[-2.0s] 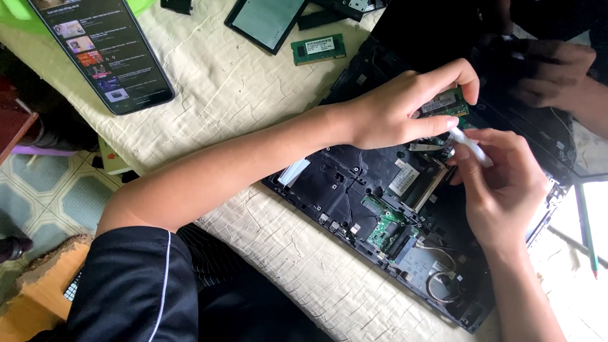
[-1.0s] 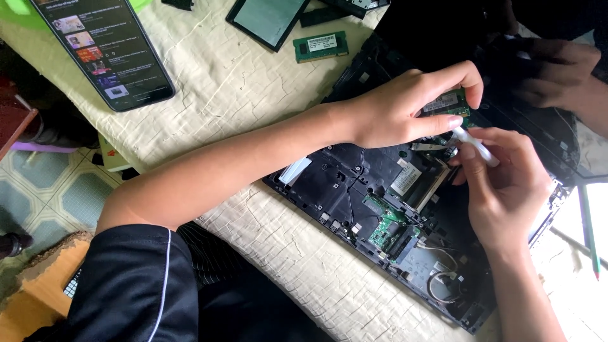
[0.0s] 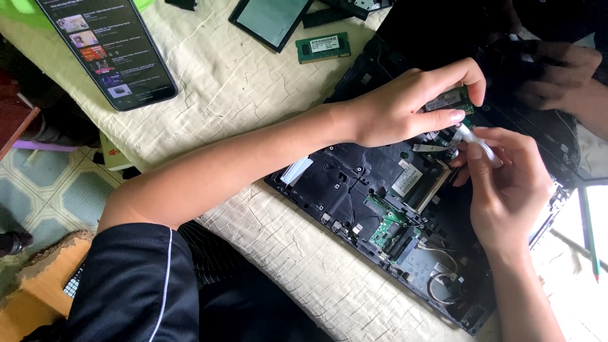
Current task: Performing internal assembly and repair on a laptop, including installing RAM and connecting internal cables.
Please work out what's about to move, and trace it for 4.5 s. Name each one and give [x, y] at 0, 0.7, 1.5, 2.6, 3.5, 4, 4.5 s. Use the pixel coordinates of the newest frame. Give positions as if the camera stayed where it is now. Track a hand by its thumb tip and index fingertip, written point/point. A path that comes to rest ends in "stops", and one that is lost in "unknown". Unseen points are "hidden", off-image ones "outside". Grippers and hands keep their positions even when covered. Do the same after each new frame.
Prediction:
left hand: [462, 121]/[474, 106] [461, 119]/[475, 104] [469, 117]/[477, 114] [470, 122]/[469, 120] [471, 123]/[469, 121] [470, 127]/[468, 122] [470, 130]/[475, 130]
right hand: [474, 144]/[479, 137] [476, 145]/[479, 135] [485, 146]/[482, 137] [485, 146]/[481, 138] [480, 147]/[480, 138] [465, 152]/[476, 140] [468, 148]/[464, 135]

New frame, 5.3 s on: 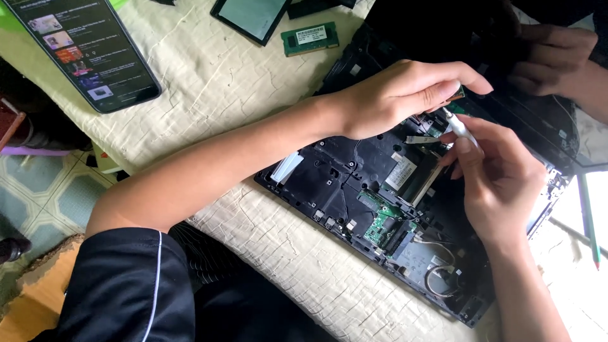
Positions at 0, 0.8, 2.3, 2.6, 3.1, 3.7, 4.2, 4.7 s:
green RAM module: [454, 96] [452, 98] [445, 100] [445, 102] [437, 106] [434, 118] [432, 114] [434, 110]
white precision screwdriver: [463, 132] [464, 134] [457, 135] [456, 135] [461, 145] [460, 154] [460, 152] [460, 147]
left hand: [456, 93]/[489, 96] [457, 109]/[486, 103] [452, 110]/[480, 110] [451, 111]/[481, 111] [452, 121]/[483, 105] [445, 139]/[479, 125] [446, 134]/[482, 114] [447, 127]/[481, 113]
right hand: [462, 136]/[457, 120] [461, 139]/[467, 119] [455, 140]/[459, 126] [456, 139]/[458, 126] [445, 144]/[471, 118] [439, 149]/[470, 121] [448, 149]/[458, 132] [447, 143]/[454, 133]

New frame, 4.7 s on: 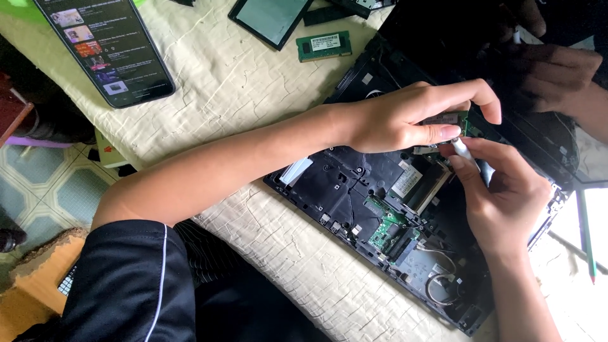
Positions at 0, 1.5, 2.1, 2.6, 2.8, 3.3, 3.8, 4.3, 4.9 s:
green RAM module: [447, 120] [451, 117] [462, 120] [459, 124] [457, 119] [454, 121] [447, 118] [444, 120] [464, 91]
white precision screwdriver: [467, 157] [468, 151] [472, 149] [476, 150] [474, 150] [473, 151] [480, 150] [506, 161] [505, 147]
left hand: [459, 137]/[492, 125] [460, 136]/[489, 133] [469, 139]/[478, 123] [464, 141]/[474, 126] [466, 137]/[474, 121] [460, 141]/[466, 124] [452, 134]/[454, 120] [456, 113]/[445, 94] [472, 83]/[432, 81]
right hand: [455, 152]/[462, 143] [459, 150]/[464, 141] [461, 149]/[470, 139] [466, 150]/[470, 137] [466, 152]/[469, 139] [465, 153]/[468, 142] [469, 152]/[475, 142] [485, 155]/[488, 141] [513, 146]/[502, 131]

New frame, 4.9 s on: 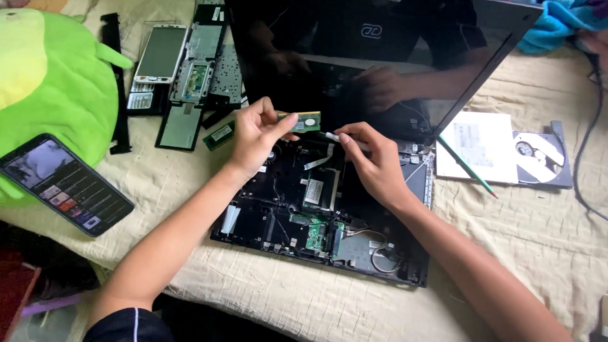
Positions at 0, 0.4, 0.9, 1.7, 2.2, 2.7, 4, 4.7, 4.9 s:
green RAM module: [299, 122] [308, 129] [309, 127] [302, 129] [319, 134] [321, 136] [315, 141] stops
left hand: [297, 116]/[280, 125] [307, 125]/[289, 130] [304, 126]/[292, 124] [311, 132]/[322, 130] [313, 137]/[332, 124] [315, 141]/[333, 121] [322, 159]/[333, 120] [323, 168]/[330, 115] [322, 168]/[330, 117]
right hand: [342, 137]/[336, 131] [344, 137]/[338, 131] [347, 134]/[341, 129] [347, 139]/[338, 131] [350, 144]/[338, 130] [353, 143]/[340, 128] [344, 146]/[339, 128] stops

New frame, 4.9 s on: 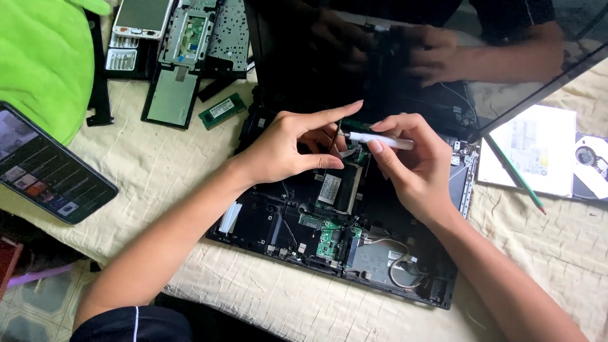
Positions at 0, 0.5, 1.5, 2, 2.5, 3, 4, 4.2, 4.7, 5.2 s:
green RAM module: [335, 137] [336, 133] [336, 134] [328, 118] [315, 114] [323, 125] stops
white precision screwdriver: [380, 141] [379, 144] [382, 145] [384, 143] [371, 151] [361, 164] stops
left hand: [342, 167]/[359, 104] [344, 158]/[345, 118] [342, 159]/[348, 124] [335, 136]/[339, 102] [322, 127]/[334, 92] [328, 145]/[339, 106] [331, 152]/[336, 112] stops
right hand: [373, 140]/[372, 127] [369, 144]/[364, 145] [376, 144]/[377, 125] [389, 145]/[382, 125] [374, 147]/[369, 123] [362, 159]/[350, 141] [353, 167]/[347, 145] [357, 162]/[346, 153] [358, 160]/[351, 145] [354, 162]/[351, 145]

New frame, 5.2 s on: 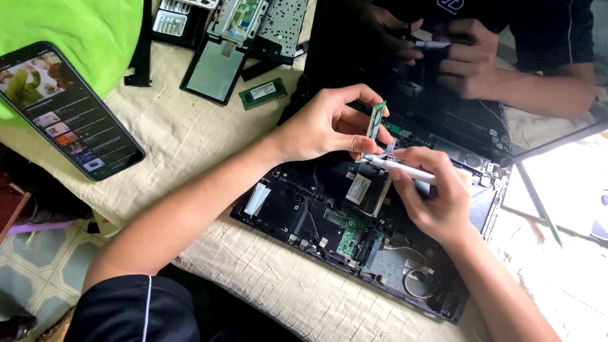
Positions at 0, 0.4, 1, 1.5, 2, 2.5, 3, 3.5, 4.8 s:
green RAM module: [374, 128] [376, 130] [375, 129] [390, 126] [390, 129] [388, 131] [392, 161] [394, 163] [366, 183]
white precision screwdriver: [401, 169] [402, 169] [400, 168] [434, 151] [434, 148] [432, 148] [430, 131] [426, 151] [432, 134]
left hand: [379, 152]/[388, 116] [379, 153]/[389, 118] [382, 144]/[383, 115] [387, 121]/[381, 124] [389, 150]/[392, 123] [388, 153]/[391, 129] [397, 157]/[388, 173] [396, 149]/[407, 150] [368, 182]/[376, 141]
right hand: [395, 167]/[397, 149] [400, 164]/[398, 153] [396, 166]/[388, 158] [432, 144]/[429, 141] [429, 139]/[429, 137] [425, 141]/[426, 138] [433, 145]/[418, 136] [416, 153]/[407, 152] [429, 134]/[418, 139]

